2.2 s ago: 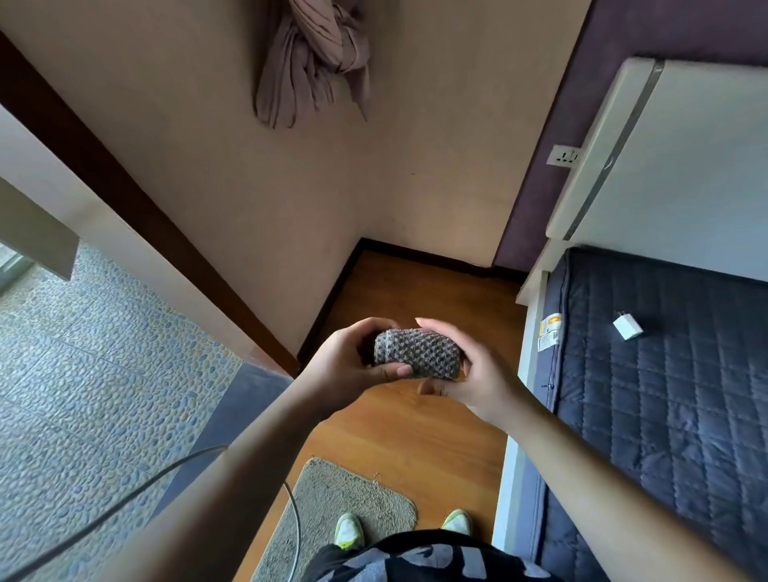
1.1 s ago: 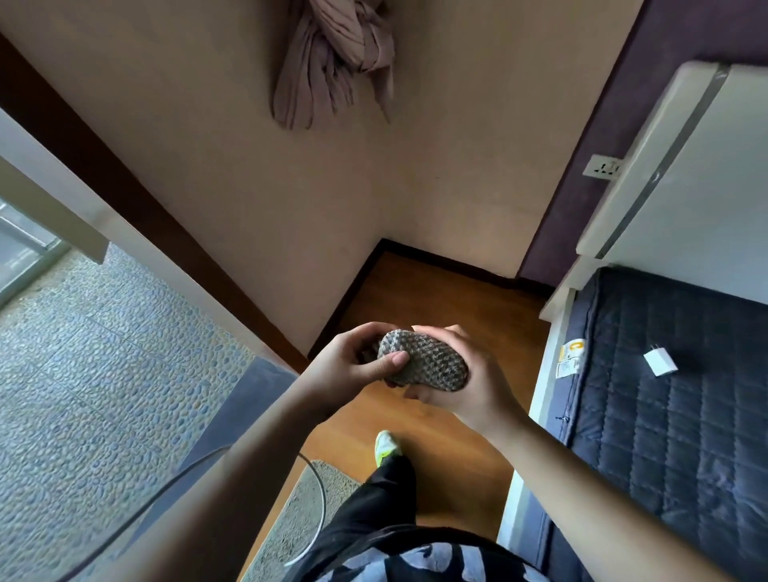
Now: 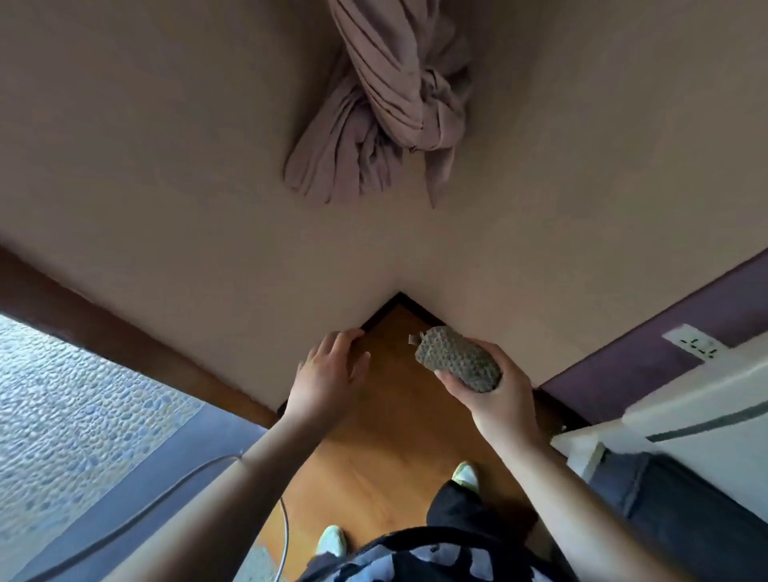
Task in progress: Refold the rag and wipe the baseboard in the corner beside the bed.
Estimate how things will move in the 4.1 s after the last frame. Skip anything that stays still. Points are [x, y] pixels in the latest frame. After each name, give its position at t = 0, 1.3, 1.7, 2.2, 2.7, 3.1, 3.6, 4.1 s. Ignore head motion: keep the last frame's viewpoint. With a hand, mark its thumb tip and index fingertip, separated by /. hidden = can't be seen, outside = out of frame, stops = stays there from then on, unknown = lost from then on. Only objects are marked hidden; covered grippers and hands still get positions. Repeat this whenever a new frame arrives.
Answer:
grey textured rag: [457, 358] [425, 299] [408, 311] [405, 327] [399, 319] [400, 307] [387, 317] [345, 359]
left hand: [365, 349]/[359, 329] [363, 376]/[339, 353] [379, 356]/[360, 339] [378, 383]/[359, 361] [390, 391]/[368, 362] [391, 395]/[368, 372] [389, 395]/[366, 366] [372, 409]/[340, 393]
right hand: [439, 374]/[458, 347] [417, 306]/[428, 293] [403, 317]/[410, 306] [401, 330]/[409, 323] [396, 323]/[402, 316] [398, 310]/[404, 305] [384, 321]/[392, 317] [343, 364]/[348, 356]

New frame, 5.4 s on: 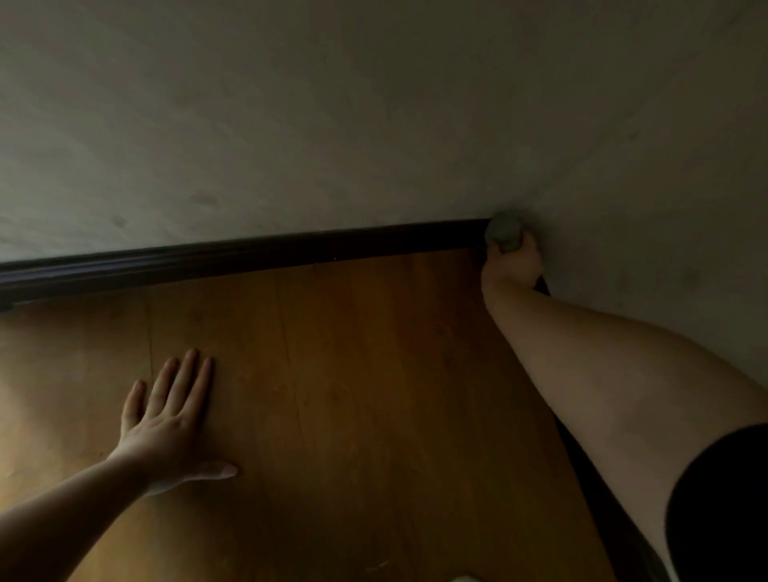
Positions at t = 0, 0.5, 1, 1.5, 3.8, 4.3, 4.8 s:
grey textured rag: [505, 232] [384, 248] [182, 268] outside [473, 251] [504, 278] [538, 373]
left hand: [239, 472]/[209, 366] [241, 468]/[199, 354] [169, 480]/[88, 372] [166, 476]/[114, 387] [352, 425]/[340, 322] [358, 423]/[340, 321] [358, 423]/[343, 320]
right hand: [492, 239]/[516, 230] [370, 251]/[394, 239] [158, 281]/[198, 260] outside [467, 254]/[493, 263] [500, 280]/[513, 295] [531, 376]/[549, 384]

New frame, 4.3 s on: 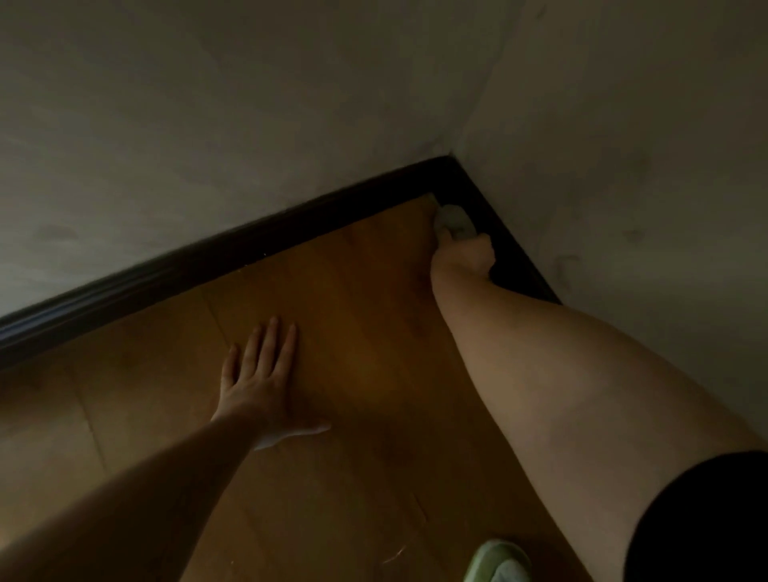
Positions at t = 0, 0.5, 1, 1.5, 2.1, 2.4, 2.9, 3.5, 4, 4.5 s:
grey textured rag: [454, 222] [513, 311] [542, 365] [535, 367] [535, 364] [571, 399] [639, 514] [554, 381] [666, 523] outside
left hand: [333, 421]/[287, 320] [336, 420]/[290, 318] [342, 421]/[331, 322] [363, 357]/[380, 315] [361, 364]/[377, 318] [362, 361]/[378, 316] [371, 371]/[387, 323] [387, 486]/[423, 370] [381, 486]/[449, 389] [379, 482]/[457, 420]
right hand: [449, 225]/[469, 237] [506, 317]/[527, 319] [533, 364]/[552, 370] [520, 364]/[548, 368] [525, 364]/[551, 368] [561, 402]/[587, 407] [623, 516]/[657, 532] [544, 385]/[564, 392] [654, 524]/[683, 535] outside

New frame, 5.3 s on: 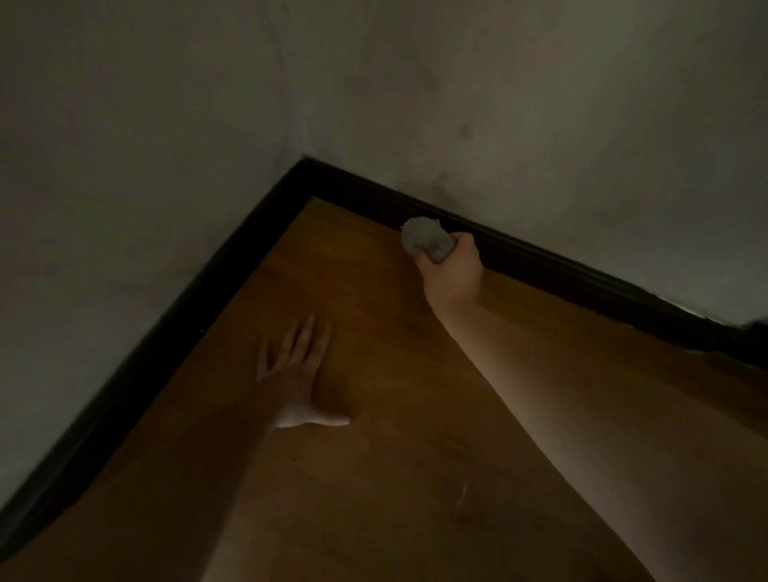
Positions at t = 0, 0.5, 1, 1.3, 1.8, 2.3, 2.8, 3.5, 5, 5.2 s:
grey textured rag: [426, 238] [326, 177] [362, 195] [450, 238] [582, 290] [574, 272] [702, 325] outside outside [757, 364]
left hand: [352, 422]/[323, 318] [348, 422]/[327, 320] [352, 422]/[328, 320] [353, 421]/[327, 319] [426, 451]/[441, 344] [490, 465]/[470, 350] [494, 465]/[473, 350] [633, 519]/[620, 401] [609, 510]/[614, 398] [605, 508]/[614, 399]
right hand: [417, 245]/[441, 239] [318, 183]/[346, 180] [357, 200]/[384, 201] [443, 245]/[464, 241] [576, 298]/[606, 298] [555, 281]/[588, 282] [687, 329]/[721, 330] outside outside [746, 371]/outside

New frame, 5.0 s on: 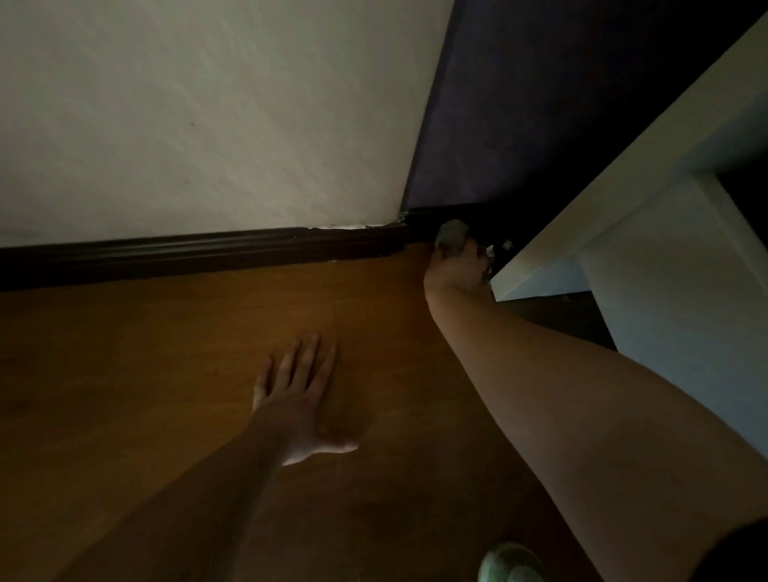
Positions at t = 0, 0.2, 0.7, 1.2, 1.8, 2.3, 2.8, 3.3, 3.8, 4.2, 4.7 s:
grey textured rag: [452, 236] [433, 242] [429, 238] [457, 313] [113, 497] hidden hidden hidden hidden hidden hidden
left hand: [359, 448]/[331, 342] [358, 447]/[331, 343] [358, 442]/[332, 342] [325, 377]/[309, 342] [39, 434]/[100, 417] unknown
right hand: [444, 245]/[472, 235] [425, 253]/[443, 235] [418, 248]/[433, 225] [444, 332]/[458, 277] [56, 567]/[63, 515] unknown

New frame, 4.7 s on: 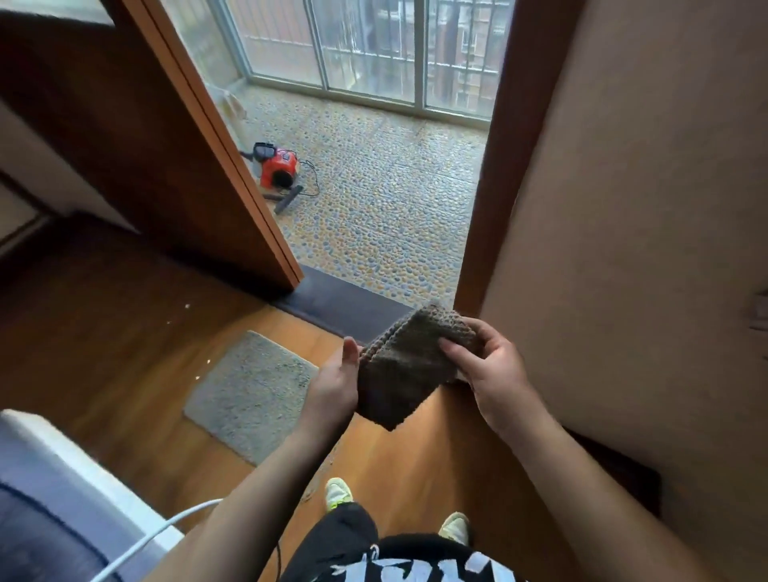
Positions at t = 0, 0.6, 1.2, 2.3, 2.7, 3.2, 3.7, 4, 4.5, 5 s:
grey textured rag: [408, 362] [164, 433] [50, 419] outside outside outside outside outside outside outside
left hand: [354, 339]/[377, 361] [138, 411]/[138, 403] outside outside outside outside outside outside outside outside
right hand: [437, 341]/[443, 321] [163, 418]/[148, 401] [81, 383]/[88, 384] outside outside outside outside outside outside outside

